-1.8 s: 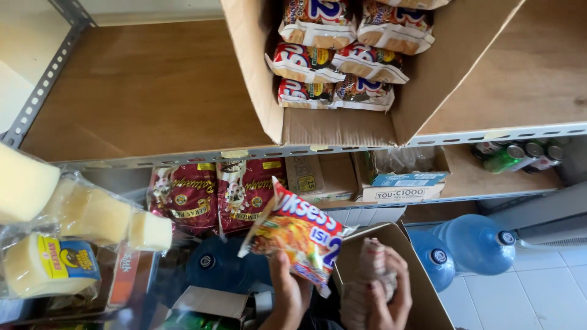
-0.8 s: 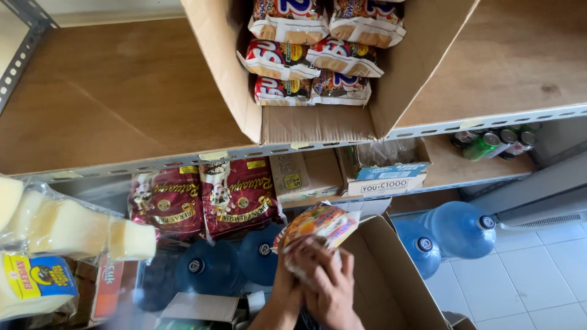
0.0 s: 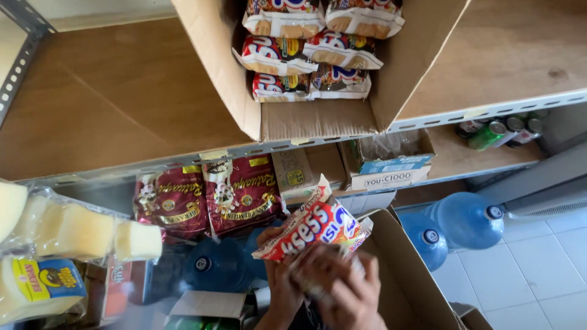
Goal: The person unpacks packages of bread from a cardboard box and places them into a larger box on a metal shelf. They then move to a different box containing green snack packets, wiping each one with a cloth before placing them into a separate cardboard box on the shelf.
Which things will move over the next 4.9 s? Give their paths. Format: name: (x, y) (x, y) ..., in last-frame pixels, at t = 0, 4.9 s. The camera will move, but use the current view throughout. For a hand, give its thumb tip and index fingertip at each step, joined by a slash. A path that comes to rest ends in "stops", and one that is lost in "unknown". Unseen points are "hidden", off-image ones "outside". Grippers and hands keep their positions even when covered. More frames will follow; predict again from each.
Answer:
red and white Sukses noodle packet: (314, 231) outside
checkered cloth: (316, 273) (428, 217)
left hand: (290, 258)/(279, 231) (254, 66)/(210, 47)
right hand: (321, 285)/(313, 268) (418, 199)/(444, 170)

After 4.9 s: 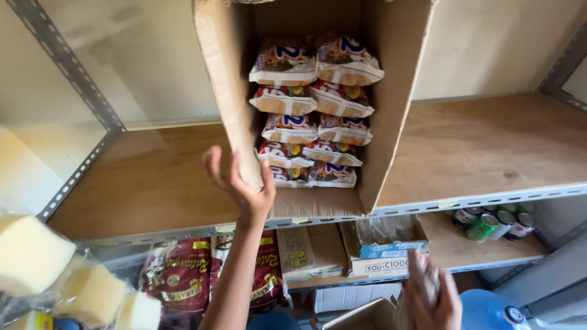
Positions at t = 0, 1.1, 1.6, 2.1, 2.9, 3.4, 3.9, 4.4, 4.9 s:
checkered cloth: (420, 286) (272, 234) (210, 225) (205, 206) outside outside outside outside outside
cardboard box of red and white packets: (310, 105) (174, 139) (93, 154) (96, 157) (80, 126) stops
large plain cardboard box: (365, 318) (365, 318) (365, 318) (365, 318) (365, 318) outside outside outside outside
left hand: (274, 156)/(247, 145) (132, 200)/(118, 203) (155, 247)/(128, 228) (167, 266)/(161, 247) outside/(276, 311) outside outside outside outside
right hand: (409, 268)/(428, 241) (256, 211)/(268, 176) (192, 207)/(203, 169) (186, 192)/(194, 155) outside outside outside outside outside

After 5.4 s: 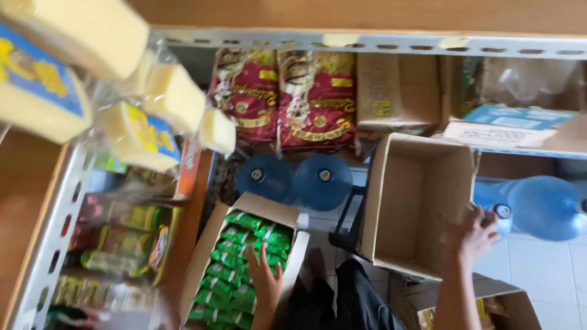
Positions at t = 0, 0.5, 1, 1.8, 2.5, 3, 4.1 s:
checkered cloth: (470, 225) (460, 303) (499, 274) outside (548, 18) outside outside
large plain cardboard box: (422, 206) (404, 230) outside outside outside outside outside
left hand: (280, 263)/(262, 243) (362, 243)/(350, 217) (533, 229)/outside (386, 40)/(371, 42) outside (411, 36)/outside (433, 37)/(423, 8)
right hand: (439, 217)/(460, 205) (454, 286)/(473, 275) outside outside outside outside outside

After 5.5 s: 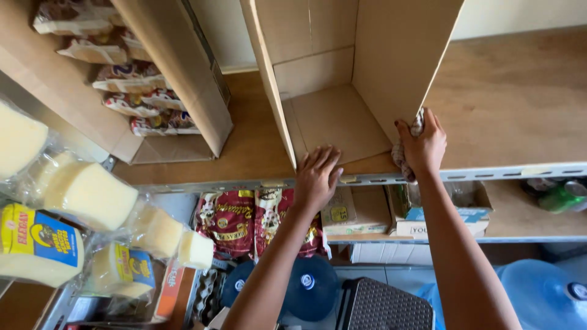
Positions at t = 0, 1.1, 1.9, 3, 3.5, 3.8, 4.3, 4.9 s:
checkered cloth: (406, 151) (407, 150) (412, 180) (297, 325) outside outside outside outside
large plain cardboard box: (335, 78) (335, 77) (332, 124) stops
cardboard box of green packets: hidden hidden outside outside outside outside (347, 327) (441, 303)
left hand: (341, 166)/(337, 149) (337, 168)/(331, 149) (232, 260)/(226, 247) outside unknown
right hand: (398, 121)/(414, 112) (394, 125)/(408, 113) (405, 167)/(410, 149) (267, 318)/(264, 303) (276, 312)/(270, 303) (313, 322)/(309, 313) outside outside

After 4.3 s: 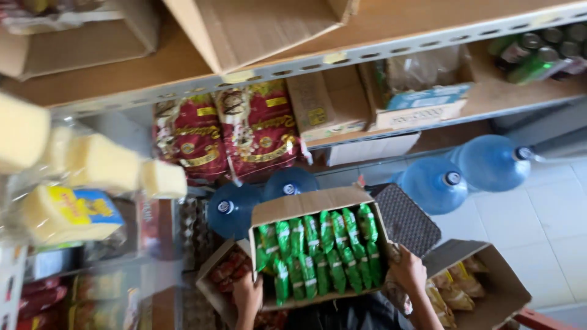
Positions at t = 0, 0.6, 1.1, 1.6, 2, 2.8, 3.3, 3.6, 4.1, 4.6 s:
checkered cloth: (396, 280) (455, 265) (456, 248) (433, 233) (395, 262) (329, 232) (352, 177) (321, 211) (318, 203) (369, 196)
cardboard box of green packets: (316, 252) (399, 213) (402, 206) (407, 214) stops
green noodle packet: hidden hidden hidden (349, 208) (372, 219) (323, 186) (321, 209) (320, 176) (313, 169) (331, 184)
left hand: (260, 276)/(255, 276) (330, 222)/(324, 220) (339, 220)/(329, 201) (341, 218)/(339, 208) (353, 234)/(345, 217) (294, 201)/(313, 174) (302, 232)/(305, 174) (303, 229)/(312, 193) (294, 205)/(306, 175) (304, 202)/(298, 157)
right hand: (388, 258)/(395, 248) (457, 238)/(463, 233) (456, 231)/(463, 227) (427, 231)/(435, 217) (392, 216)/(376, 215) (325, 233)/(341, 213) (359, 203)/(348, 173) (333, 230)/(323, 216) (328, 221)/(325, 205) (356, 188)/(367, 160)

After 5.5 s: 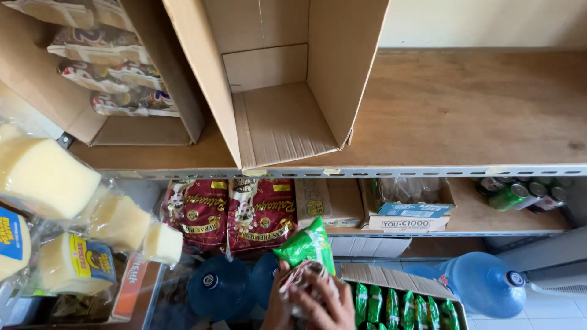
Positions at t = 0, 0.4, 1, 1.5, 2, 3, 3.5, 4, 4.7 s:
checkered cloth: (305, 282) (320, 278) (361, 284) (336, 246) (347, 252) (370, 263) (391, 280) (428, 311) outside
green noodle packet: (307, 257) (295, 257) (320, 267) (316, 290) (313, 274) (285, 109) (279, 108) (274, 106) (274, 106)
left hand: (290, 291)/(305, 279) (267, 271)/(296, 260) (289, 254)/(289, 245) (296, 277)/(320, 256) (282, 266)/(307, 258) (274, 95)/(260, 80) (303, 122)/(292, 96) (309, 133)/(309, 114) (357, 308)/(351, 304)
right hand: (307, 299)/(303, 280) (324, 294)/(323, 273) (338, 298)/(346, 265) (342, 258)/(342, 234) (342, 268)/(342, 247) (375, 271)/(376, 260) unknown

